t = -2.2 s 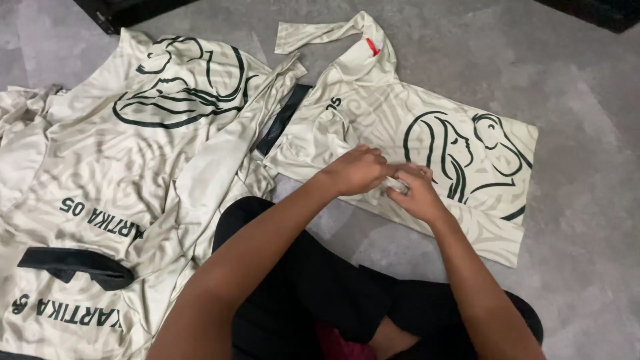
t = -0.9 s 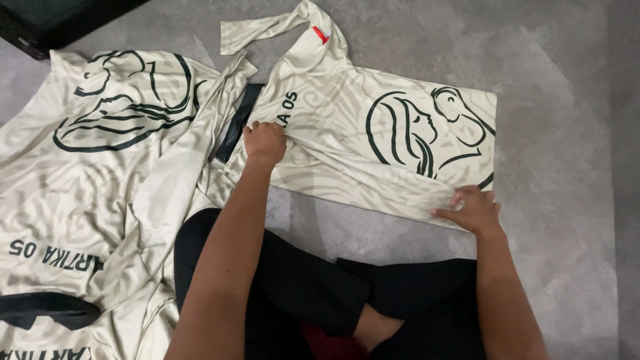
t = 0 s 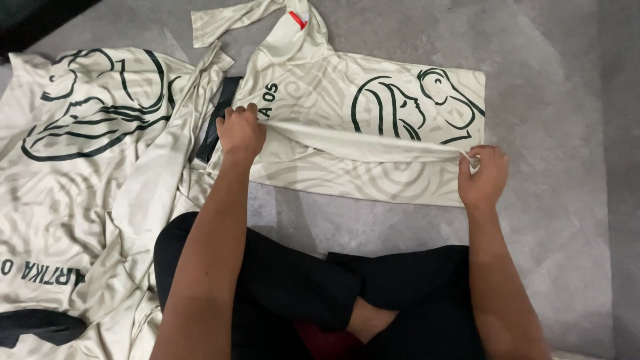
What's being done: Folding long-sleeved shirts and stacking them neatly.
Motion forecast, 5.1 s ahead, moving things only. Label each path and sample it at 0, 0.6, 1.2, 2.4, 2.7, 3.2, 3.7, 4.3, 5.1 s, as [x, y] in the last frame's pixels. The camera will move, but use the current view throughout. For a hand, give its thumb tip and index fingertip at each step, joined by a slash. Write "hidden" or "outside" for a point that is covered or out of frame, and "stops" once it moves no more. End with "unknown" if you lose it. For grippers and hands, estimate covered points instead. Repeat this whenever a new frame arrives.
cream long-sleeved shirt with dark collar and flag patch: [350, 126] [348, 125] [346, 118] [341, 132] [337, 134] [345, 141] [343, 136] [338, 130] [340, 138]
left hand: [254, 125]/[252, 117] [252, 137]/[245, 129] [241, 146]/[228, 128] [223, 154]/[228, 148] [229, 192]/[231, 168] [215, 168]/[216, 170] [226, 184]/[237, 166] [219, 176]/[226, 168] [208, 176]/[209, 169]
right hand: [463, 155]/[469, 159] [443, 191]/[451, 184] [474, 195]/[479, 195] [479, 167]/[493, 150] [460, 199]/[447, 186] [482, 185]/[478, 166] [463, 194]/[460, 187] [480, 189]/[477, 184] [402, 205]/[402, 203]

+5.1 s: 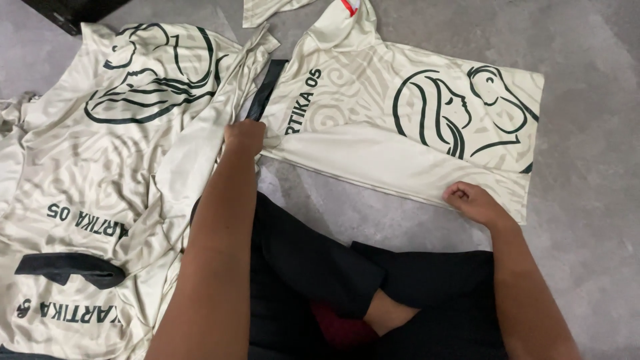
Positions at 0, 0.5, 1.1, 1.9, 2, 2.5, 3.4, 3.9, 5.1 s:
cream long-sleeved shirt with dark collar and flag patch: [394, 122] [396, 117] [399, 118] [409, 146] [408, 147] [408, 143] [402, 146] [411, 136] [415, 130]
left hand: [256, 143]/[257, 137] [305, 162]/[314, 147] [305, 161]/[309, 158] [337, 186]/[325, 173] [342, 148]/[337, 135] [317, 163]/[315, 112] [328, 126]/[319, 104] [344, 51]/[336, 36] [343, 49]/[342, 34]
right hand: [447, 200]/[447, 198] [443, 208]/[448, 196] [446, 208]/[450, 202] [456, 221]/[459, 224] [466, 194]/[466, 196] [503, 199]/[510, 201] [515, 158]/[520, 168] [542, 91]/[545, 75] [559, 114]/[561, 104]

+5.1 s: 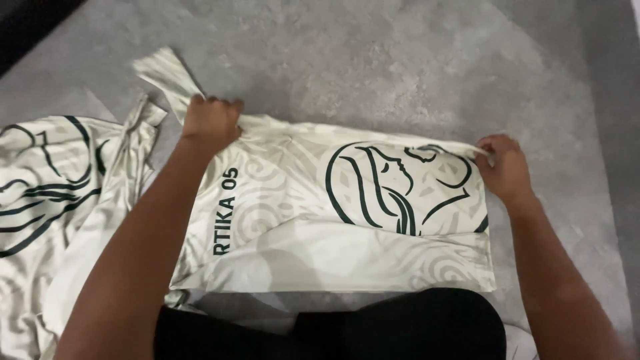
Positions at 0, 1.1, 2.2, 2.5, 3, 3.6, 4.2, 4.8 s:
cream long-sleeved shirt with dark collar and flag patch: [335, 208] [329, 273] [333, 254] [335, 244] [334, 247] [343, 250] [323, 228] [328, 234]
left hand: [236, 127]/[229, 110] [237, 247]/[242, 233] [252, 239]/[239, 232] [235, 211]/[231, 189] [231, 201]/[212, 180] [264, 232]/[232, 184] [285, 229]/[287, 215] [281, 234]/[283, 230]
right hand: [480, 158]/[479, 148] [391, 260]/[386, 245] [417, 248]/[414, 236] [460, 213]/[460, 205] [447, 211]/[459, 196] [445, 212]/[466, 196] [481, 220]/[489, 227] [484, 222]/[491, 225]

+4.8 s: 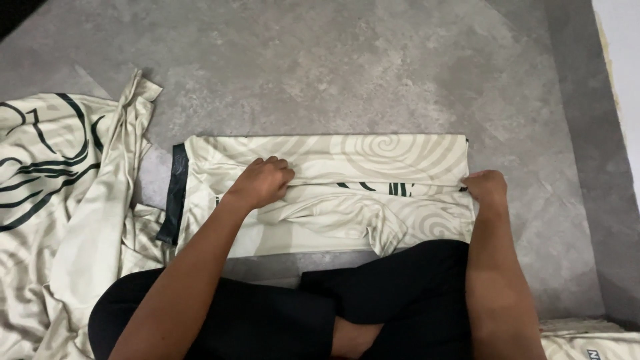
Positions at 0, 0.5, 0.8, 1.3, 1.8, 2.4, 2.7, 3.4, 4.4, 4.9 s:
cream long-sleeved shirt with dark collar and flag patch: [325, 193] [330, 198] [330, 198] [330, 198] [330, 198] [330, 198] [330, 198] [327, 206] [338, 202] [329, 202]
left hand: [283, 186]/[285, 183] [271, 171]/[253, 148] [273, 175]/[250, 145] [255, 160]/[228, 138] [255, 157]/[226, 136] [250, 157]/[233, 133] [277, 185]/[262, 176] [276, 215]/[274, 204] [260, 216]/[249, 181] [229, 161]/[228, 161]
right hand: [465, 179]/[472, 182] [339, 186]/[334, 162] [392, 161]/[396, 138] [359, 171]/[364, 142] [432, 168]/[436, 142] [424, 159]/[440, 141] [373, 209]/[383, 197] [388, 217]/[395, 215] [392, 209]/[402, 203] [406, 198]/[415, 200]

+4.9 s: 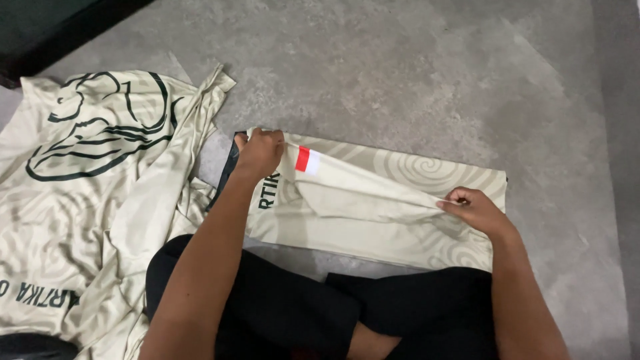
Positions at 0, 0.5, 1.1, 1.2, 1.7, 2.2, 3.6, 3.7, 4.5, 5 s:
cream long-sleeved shirt with dark collar and flag patch: [366, 200] [370, 195] [367, 194] [367, 195] [368, 196] [368, 195] [366, 185] stops
left hand: [280, 147]/[279, 147] [265, 144]/[268, 137] [261, 143]/[257, 125] [257, 143]/[257, 130] [249, 131]/[255, 128] [246, 132]/[250, 126] [330, 160]/[316, 134] [329, 159]/[316, 134] [328, 157]/[314, 130] [329, 156]/[315, 128]
right hand: [442, 208]/[450, 212] [453, 191]/[473, 184] [483, 188]/[496, 170] [487, 191]/[497, 171] [499, 189]/[488, 178] [493, 186]/[490, 171] [403, 185]/[405, 158] [423, 179]/[425, 155] [450, 156]/[465, 136] [435, 174]/[434, 151]

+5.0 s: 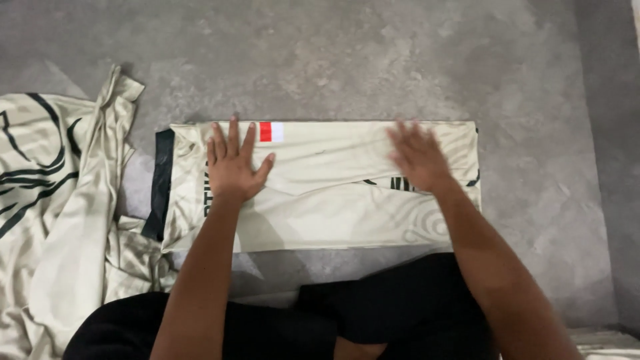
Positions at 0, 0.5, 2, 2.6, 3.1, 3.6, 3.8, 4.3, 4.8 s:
left hand: [274, 159]/[253, 128] [273, 155]/[255, 126] [221, 143]/[192, 117] [241, 153]/[212, 127] [238, 156]/[209, 129] [239, 154]/[209, 126] [240, 153]/[209, 124] stops
right hand: [394, 156]/[389, 132] [394, 136]/[409, 109] [410, 150]/[419, 125] [417, 144]/[426, 123] [284, 159]/[281, 133] [421, 156]/[427, 129] [437, 148]/[455, 124] [439, 145]/[447, 116] [407, 153]/[415, 125]

